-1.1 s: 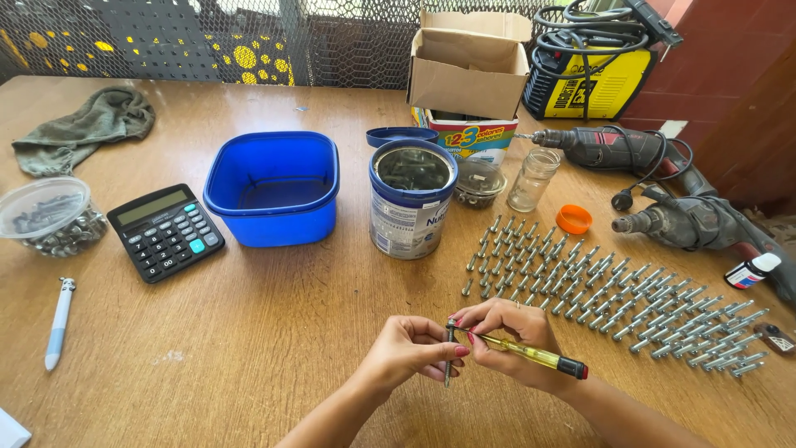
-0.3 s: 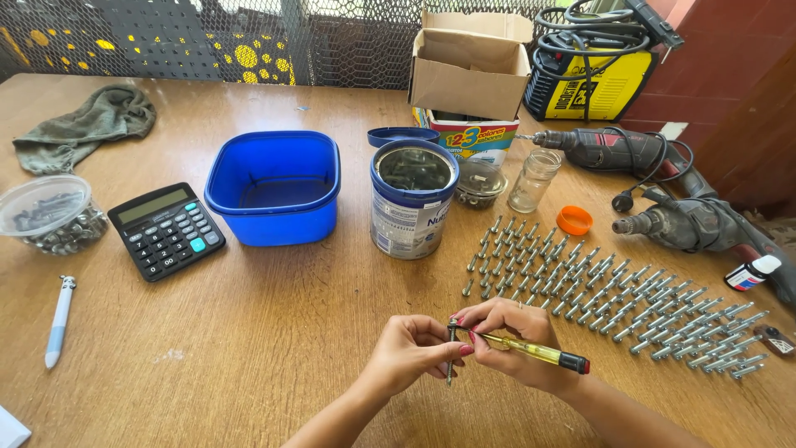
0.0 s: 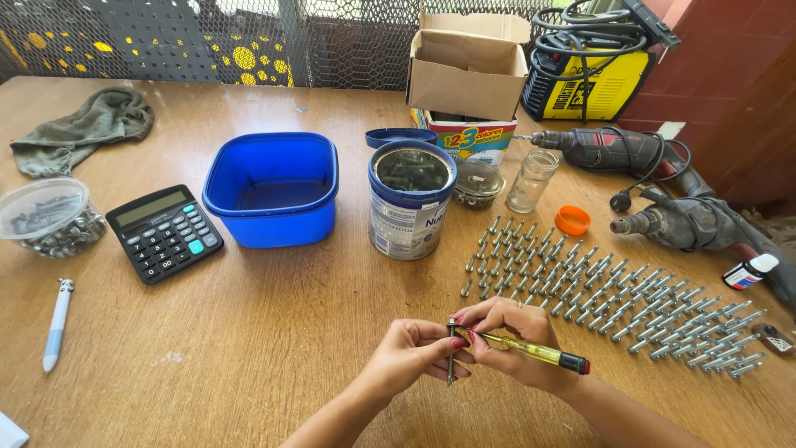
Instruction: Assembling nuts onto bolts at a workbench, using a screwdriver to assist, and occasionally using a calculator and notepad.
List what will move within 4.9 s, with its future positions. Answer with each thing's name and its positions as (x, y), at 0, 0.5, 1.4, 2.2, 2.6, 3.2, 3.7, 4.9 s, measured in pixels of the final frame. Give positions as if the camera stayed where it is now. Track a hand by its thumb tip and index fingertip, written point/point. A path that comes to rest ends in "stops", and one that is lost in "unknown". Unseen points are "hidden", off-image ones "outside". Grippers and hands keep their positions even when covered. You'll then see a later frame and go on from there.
yellow screwdriver with black cap: (530, 350) (527, 351) (525, 346) (449, 292) (439, 316) (437, 310) stops
hex-head bolt with washer: (451, 350) (452, 350) (450, 346) (415, 292) (424, 293) (451, 319) (451, 321) hidden
left hand: (462, 340)/(470, 346) (466, 350)/(460, 349) (454, 338)/(473, 341) (424, 294)/(425, 291) (430, 301)/(432, 286) (461, 332)/(460, 314) (463, 331)/(461, 314) (456, 321)/(455, 306)
right hand: (468, 340)/(479, 340) (466, 341)/(477, 340) (468, 338)/(475, 335) (458, 330)/(458, 318) (456, 329)/(457, 315) (450, 343)/(446, 335) (449, 338)/(450, 330) (438, 218)/(438, 207)

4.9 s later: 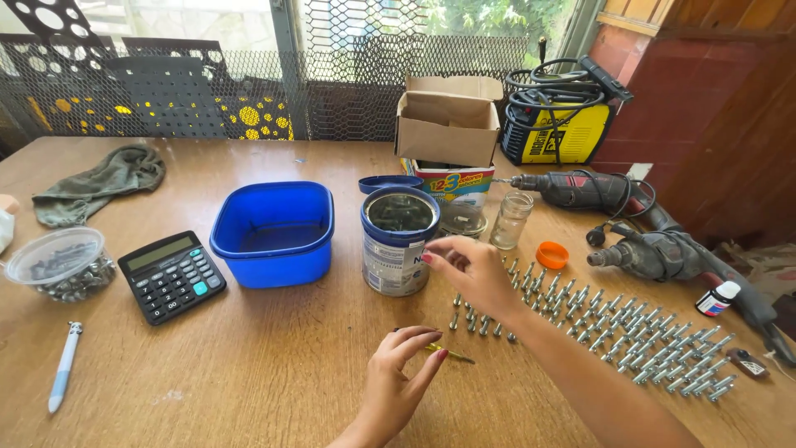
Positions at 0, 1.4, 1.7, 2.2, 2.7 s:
blue and white tin can: (398, 245) (398, 245) (406, 243) (380, 214) (363, 181)
round blue can lid: (391, 182) (406, 189) (402, 192) (375, 167) (360, 139)
left hand: (445, 352)/(443, 338) (398, 267)/(390, 213) (402, 260)/(405, 213) (379, 231)/(374, 181) (349, 178)/(346, 151)
right hand: (425, 256)/(426, 247) (429, 251)/(420, 193) (426, 267)/(420, 207) (395, 227)/(390, 178) (380, 162)/(367, 145)

